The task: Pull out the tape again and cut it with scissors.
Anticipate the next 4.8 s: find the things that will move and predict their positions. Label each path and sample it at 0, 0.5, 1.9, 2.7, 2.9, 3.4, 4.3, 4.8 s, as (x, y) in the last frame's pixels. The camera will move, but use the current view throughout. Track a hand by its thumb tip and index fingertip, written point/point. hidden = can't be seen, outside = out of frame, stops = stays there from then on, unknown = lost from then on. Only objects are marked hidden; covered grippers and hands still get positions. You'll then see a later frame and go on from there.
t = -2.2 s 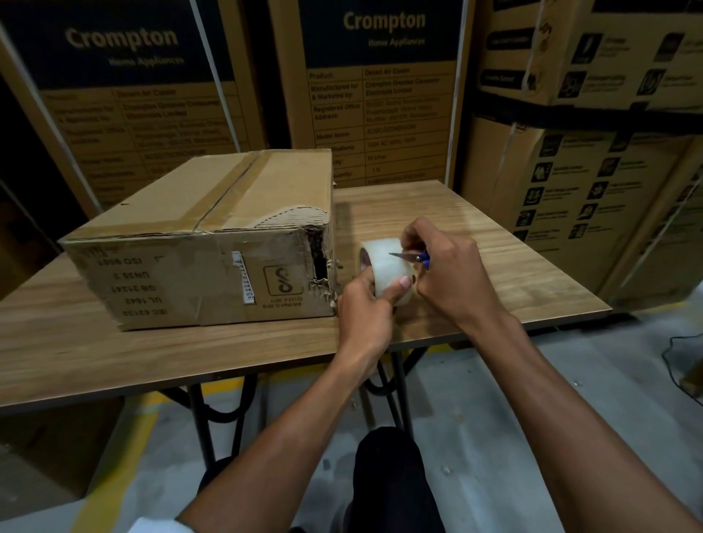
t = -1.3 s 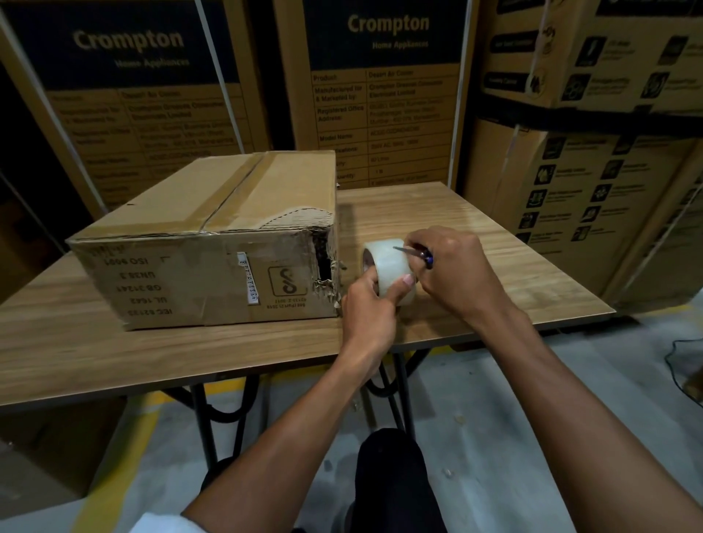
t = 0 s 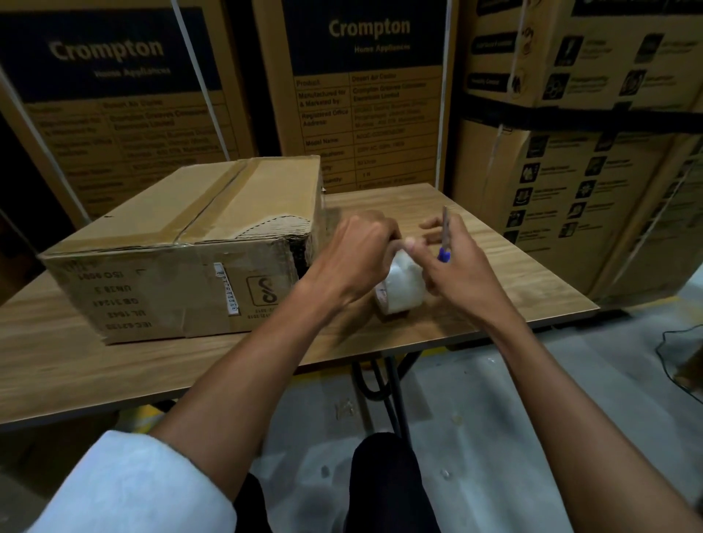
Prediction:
clear tape roll: (400, 282) (408, 271) (418, 296) (420, 292) (420, 291) (411, 286) stops
blue-handled scissors: (445, 242) (448, 252) (438, 257) (451, 262) (458, 262) (471, 281) (470, 279) (473, 237)
left hand: (399, 238)/(395, 242) (386, 229)/(388, 234) (406, 177)/(400, 174) (418, 175)/(410, 168) (422, 170)/(414, 163) (429, 164)/(420, 157) (430, 160)/(421, 154) (428, 158)/(419, 152)
right hand: (407, 240)/(418, 227) (410, 253)/(416, 262) (409, 248)/(419, 279) (432, 262)/(428, 278) (429, 259)/(441, 272) (480, 281)/(456, 274) (482, 294)/(490, 299) (470, 260)/(490, 265)

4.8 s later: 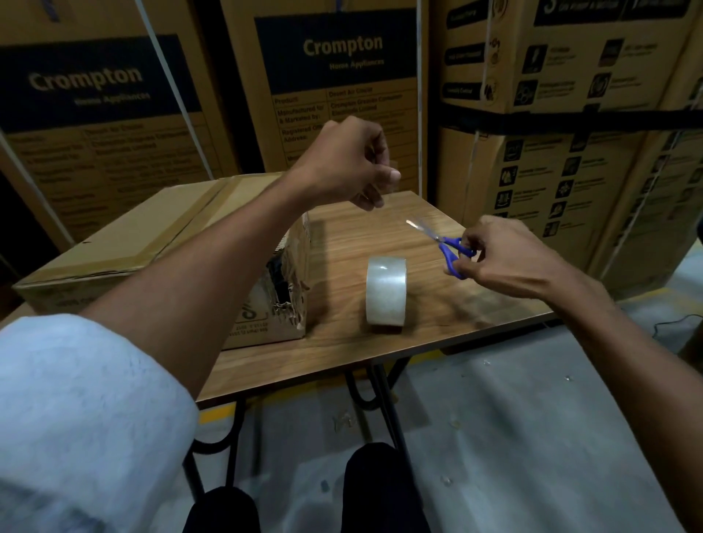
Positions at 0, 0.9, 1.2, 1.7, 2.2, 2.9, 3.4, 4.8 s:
clear tape roll: (387, 291) (384, 293) (386, 293) (383, 289) (385, 288) (376, 286) (375, 289) (363, 286)
blue-handled scissors: (445, 244) (428, 266) (426, 257) (421, 256) (409, 256) (419, 260) (420, 253) (418, 259)
strip of clear tape: (387, 222) (386, 221) (383, 220) (388, 220) (389, 219) (386, 218) (385, 215) (375, 210)
left hand: (394, 170)/(386, 165) (396, 173)/(390, 166) (390, 171)/(384, 166) (397, 171)/(392, 166) (400, 171)/(395, 165) (394, 168)/(387, 163) (392, 159)/(385, 155) (382, 158)/(376, 152)
right hand: (443, 266)/(463, 270) (433, 280)/(453, 282) (431, 269)/(454, 271) (425, 269)/(449, 268) (413, 265)/(436, 263) (430, 270)/(444, 274) (428, 267)/(450, 271) (423, 276)/(443, 275)

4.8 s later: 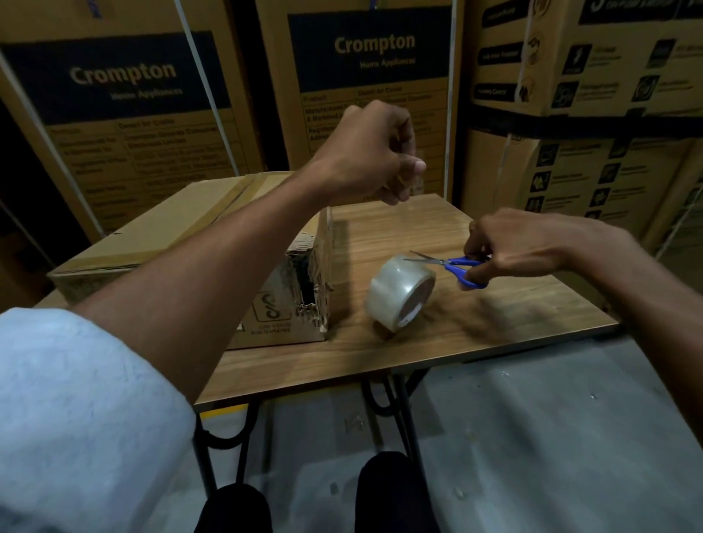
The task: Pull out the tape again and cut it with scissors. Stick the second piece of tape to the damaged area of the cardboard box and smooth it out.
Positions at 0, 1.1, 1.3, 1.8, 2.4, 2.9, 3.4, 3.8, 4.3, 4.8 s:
clear tape roll: (400, 293) (472, 295) (472, 295) (472, 295) hidden hidden hidden hidden hidden hidden
blue-handled scissors: (454, 266) (499, 307) (485, 306) stops
strip of clear tape: (409, 213) (392, 173) (396, 180) (350, 211) (321, 280) (312, 292) (310, 290) (303, 293) (305, 295) (298, 286)
left hand: (420, 159)/(414, 152) (384, 147)/(377, 146) (389, 153)/(385, 150) (334, 179)/(329, 180) (287, 276)/(286, 269) (277, 288)/(272, 285) (286, 298)/(272, 288) (283, 296)/(238, 280) (295, 282)/(254, 234) (271, 276)/(259, 247)
right hand: (456, 284)/(478, 284) (507, 280)/(507, 278) (447, 178)/(441, 157) (385, 221)/(375, 220) (355, 258)/(349, 259) (338, 263)/(330, 270) (329, 266)/(325, 267) (321, 272)/(322, 268) (355, 253)/(352, 247) (278, 284)/(316, 260)

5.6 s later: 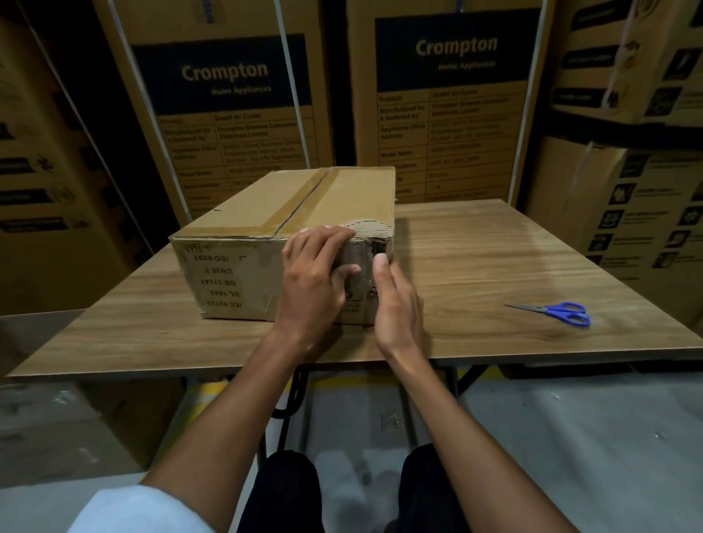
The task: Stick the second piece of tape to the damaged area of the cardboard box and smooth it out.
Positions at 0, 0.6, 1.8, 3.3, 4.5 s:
left hand: (353, 262)/(344, 232) (352, 274)/(343, 229) (327, 248)/(336, 223) (357, 276)/(338, 224) (368, 262)/(340, 227)
right hand: (380, 252)/(382, 245) (371, 262)/(377, 256) (328, 303)/(357, 245) (359, 266)/(390, 246) (374, 268)/(385, 245)

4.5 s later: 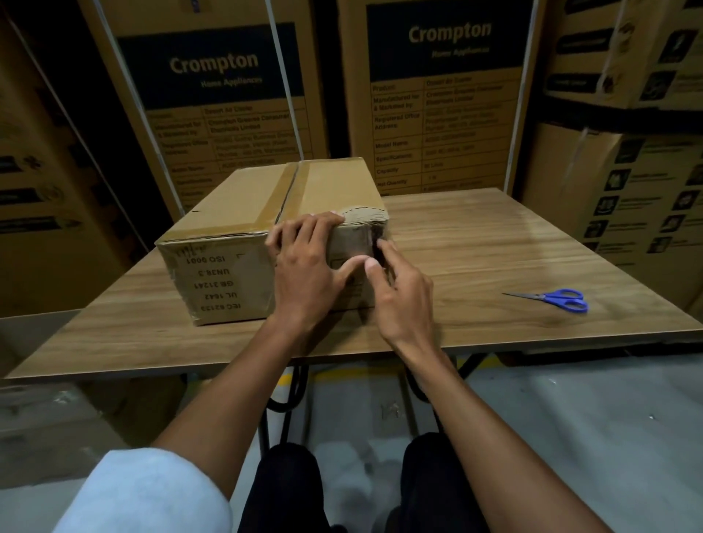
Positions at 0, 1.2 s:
strip of clear tape: (373, 260) (393, 253)
cardboard box with torn corner: (279, 238) (298, 239)
left hand: (366, 254)/(337, 219) (234, 243)/(193, 232)

